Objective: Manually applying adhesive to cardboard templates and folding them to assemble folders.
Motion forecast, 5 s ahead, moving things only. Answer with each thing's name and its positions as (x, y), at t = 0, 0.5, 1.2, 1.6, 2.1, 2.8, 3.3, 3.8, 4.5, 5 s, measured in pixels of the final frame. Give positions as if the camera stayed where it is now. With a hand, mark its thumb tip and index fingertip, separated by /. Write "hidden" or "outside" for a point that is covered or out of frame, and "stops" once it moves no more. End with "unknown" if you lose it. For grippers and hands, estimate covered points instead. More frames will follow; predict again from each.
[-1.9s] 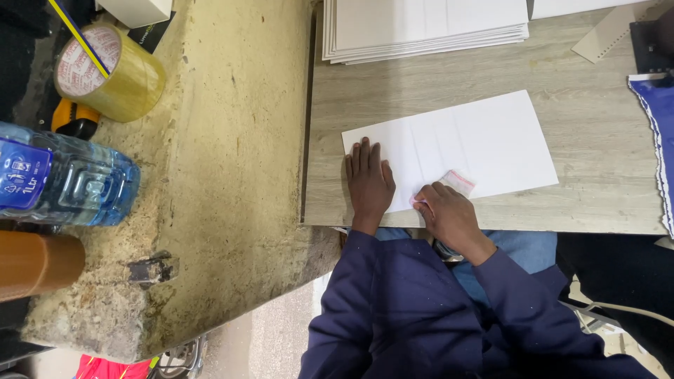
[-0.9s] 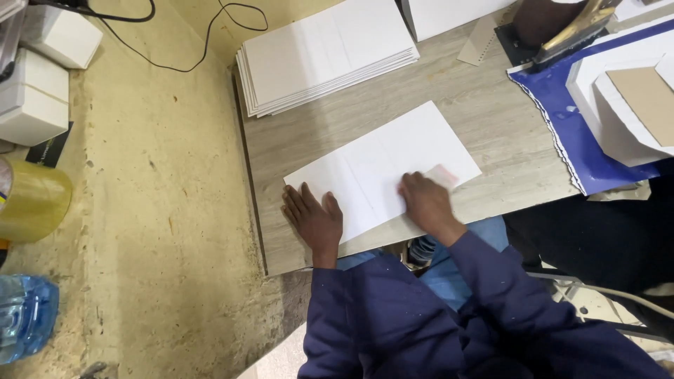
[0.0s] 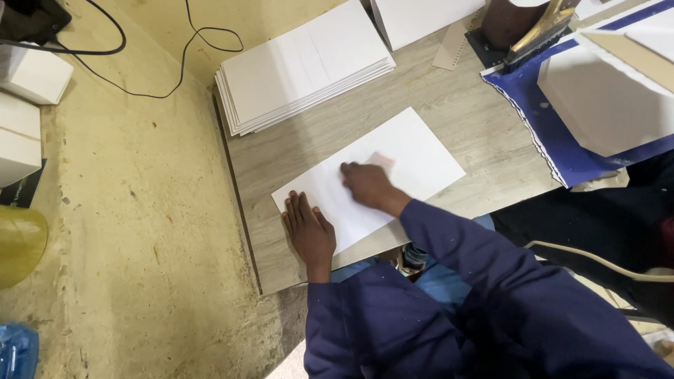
small pink and white cloth: (377, 165) (424, 129) (409, 212) (410, 212) (459, 179) (437, 159) (344, 176) (432, 147) (392, 222) (393, 221)
right hand: (346, 183)/(344, 173) (387, 124)/(390, 124) (375, 224)/(376, 223) (373, 226)/(377, 225) (431, 174)/(435, 175) (410, 157)/(414, 156) (312, 194)/(313, 185) (428, 145)/(433, 146) (363, 232)/(368, 236) (362, 231)/(368, 236)

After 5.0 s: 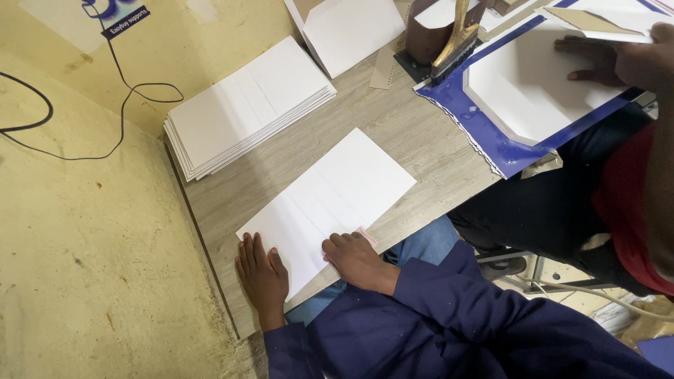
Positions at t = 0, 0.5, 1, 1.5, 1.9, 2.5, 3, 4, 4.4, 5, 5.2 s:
small pink and white cloth: (355, 237) (355, 236) (355, 236) (355, 235) (355, 235) (356, 235) (358, 236) (315, 234) (311, 244) stops
left hand: (272, 250)/(256, 235) (272, 250)/(256, 234) (272, 250)/(256, 234) (273, 250)/(256, 234) (274, 247)/(257, 234) (274, 247)/(257, 234) (273, 247)/(257, 234) (260, 251)/(250, 239) (258, 252)/(249, 240) (254, 257)/(237, 242) (253, 255)/(231, 243)
right hand: (326, 252)/(333, 256) (328, 252)/(332, 257) (328, 251)/(332, 255) (327, 251)/(332, 255) (326, 255)/(330, 252) (326, 255)/(330, 253) (325, 255)/(329, 253) (285, 255)/(289, 251) (283, 271)/(283, 266) (281, 271)/(281, 266) (278, 265)/(277, 262)

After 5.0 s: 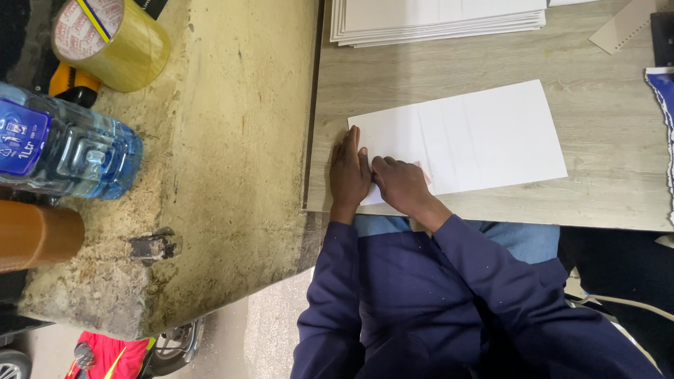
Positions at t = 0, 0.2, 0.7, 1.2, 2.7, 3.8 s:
small pink and white cloth: (419, 173) (419, 169) (457, 118) (522, 141) (432, 185) (524, 101)
left hand: (362, 150)/(354, 128) (366, 148)/(351, 125) (377, 155)/(364, 133) (375, 152)/(365, 132) (382, 155)/(370, 132) (378, 152)/(373, 133)
right hand: (377, 178)/(379, 173) (377, 171)/(377, 168) (417, 109)/(423, 109) (517, 138)/(528, 146) (394, 192)/(394, 186) (515, 103)/(524, 105)

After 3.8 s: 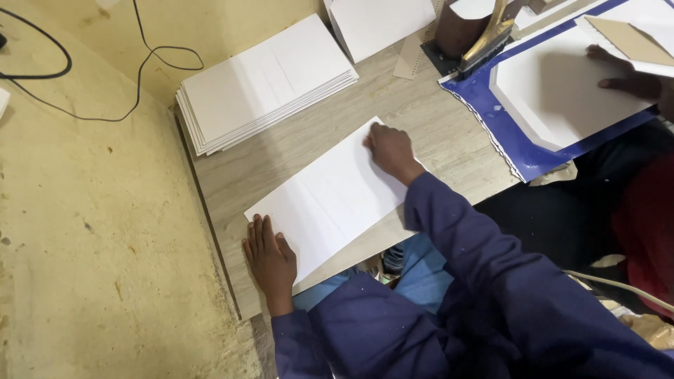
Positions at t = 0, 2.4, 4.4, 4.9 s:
small pink and white cloth: (372, 138) hidden (296, 203) (296, 203)
right hand: (367, 142)/(374, 141) (502, 371)/(476, 350) unknown

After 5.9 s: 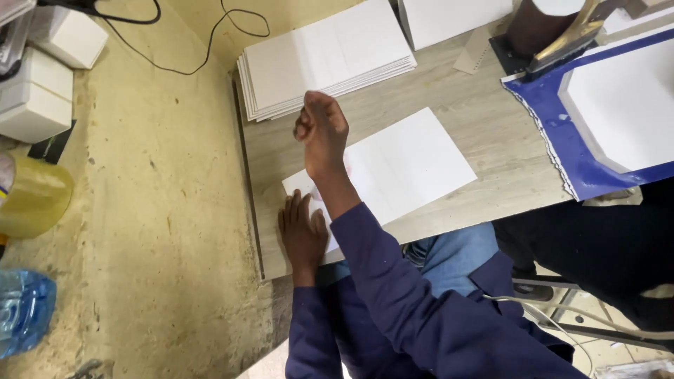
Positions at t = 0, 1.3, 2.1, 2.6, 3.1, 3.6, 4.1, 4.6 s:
small pink and white cloth: (335, 177) (381, 136) (412, 136) (320, 222) (286, 194) (432, 140) (347, 190) (304, 205)
left hand: (321, 211)/(310, 197) (317, 209)/(309, 194) (313, 211)/(306, 194) (306, 216)/(298, 198) (303, 229)/(287, 210) (307, 228)/(299, 210) (308, 229)/(304, 210) (306, 227)/(308, 216)
right hand: (308, 101)/(310, 101) (380, 143)/(386, 140) (411, 144)/(419, 144) (324, 225)/(327, 220) (291, 199)/(298, 195) (430, 142)/(438, 143) (349, 193)/(352, 189) (311, 207)/(314, 200)

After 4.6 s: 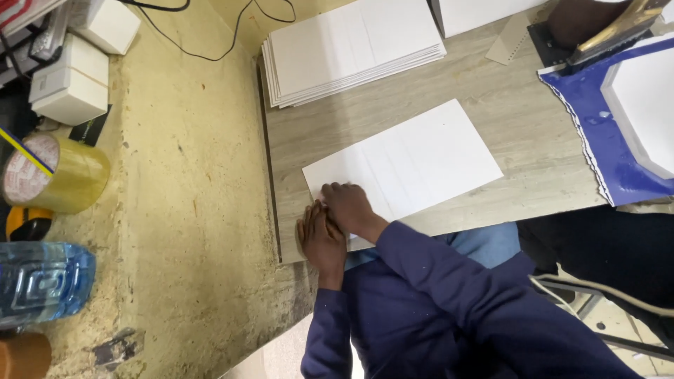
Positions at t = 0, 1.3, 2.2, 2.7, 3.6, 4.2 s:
white paper-covered folder board: (401, 172) (401, 172) (401, 172) (407, 191) (389, 37) (348, 43)
small pink and white cloth: (324, 197) (341, 222) (346, 215) (280, 217) (286, 215) (286, 214)
left hand: (325, 218)/(327, 208) (352, 235)/(330, 207) (348, 228)/(337, 214) (280, 229)/(279, 231) (285, 224)/(283, 225) (288, 224)/(286, 226)
right hand: (330, 198)/(334, 192) (339, 219)/(340, 212) (351, 233)/(348, 201) (387, 255)/(374, 231) (433, 49)/(423, 46) (375, 82)/(384, 76)

